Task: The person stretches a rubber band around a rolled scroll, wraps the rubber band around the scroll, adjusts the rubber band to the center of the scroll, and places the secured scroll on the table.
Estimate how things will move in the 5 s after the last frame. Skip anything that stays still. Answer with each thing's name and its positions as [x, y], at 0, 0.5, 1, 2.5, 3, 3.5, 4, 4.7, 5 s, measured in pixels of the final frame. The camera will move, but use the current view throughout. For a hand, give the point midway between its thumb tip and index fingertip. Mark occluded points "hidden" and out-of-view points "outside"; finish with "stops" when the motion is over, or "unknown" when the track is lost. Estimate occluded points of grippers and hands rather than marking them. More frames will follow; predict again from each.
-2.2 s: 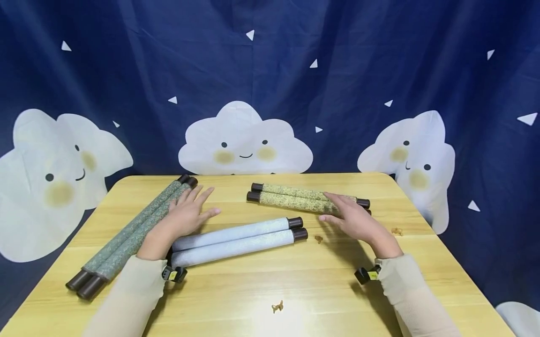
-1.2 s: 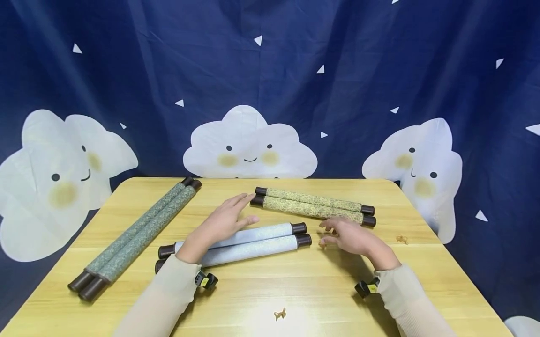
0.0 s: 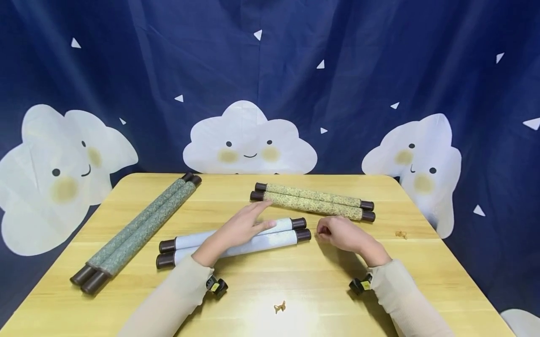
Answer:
tan rubber band: [319, 234] [309, 227] [296, 231] [286, 237] [287, 231] [284, 242] stops
left hand: [273, 212] [278, 215] [283, 218] [286, 240] [279, 236] [282, 245] [277, 245] [278, 249] [279, 242]
right hand: [317, 237] [307, 228] [294, 231] [286, 239] [294, 233] [283, 245] [286, 246] [281, 247] [285, 249]

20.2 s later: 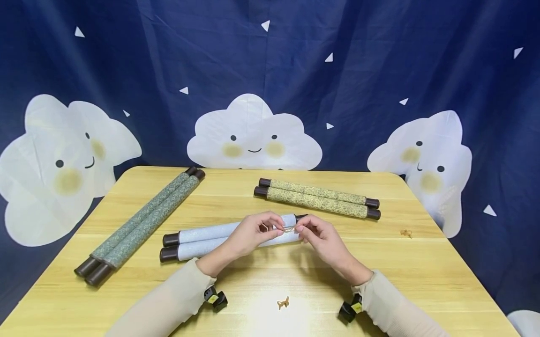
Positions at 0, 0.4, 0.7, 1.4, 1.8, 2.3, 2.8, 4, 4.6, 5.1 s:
left hand: [282, 231] [281, 228] [282, 229] [287, 237] [284, 232] [283, 232] [285, 236] [284, 234] [280, 233] [270, 216]

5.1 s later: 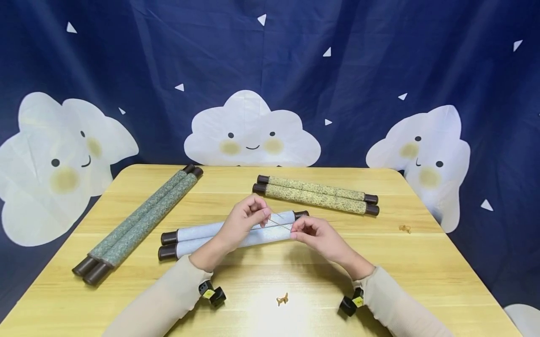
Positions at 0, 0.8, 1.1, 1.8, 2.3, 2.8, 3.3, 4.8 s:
tan rubber band: [279, 224] [299, 216] [325, 221] [339, 219] [337, 215] [332, 216] [335, 214] [302, 200]
left hand: [269, 214] [281, 225] [286, 220] [291, 227] [287, 230] [287, 224] [288, 223] [278, 210]
right hand: [290, 235] [314, 216] [324, 216] [334, 213] [335, 211] [329, 208] [324, 200] [305, 218]

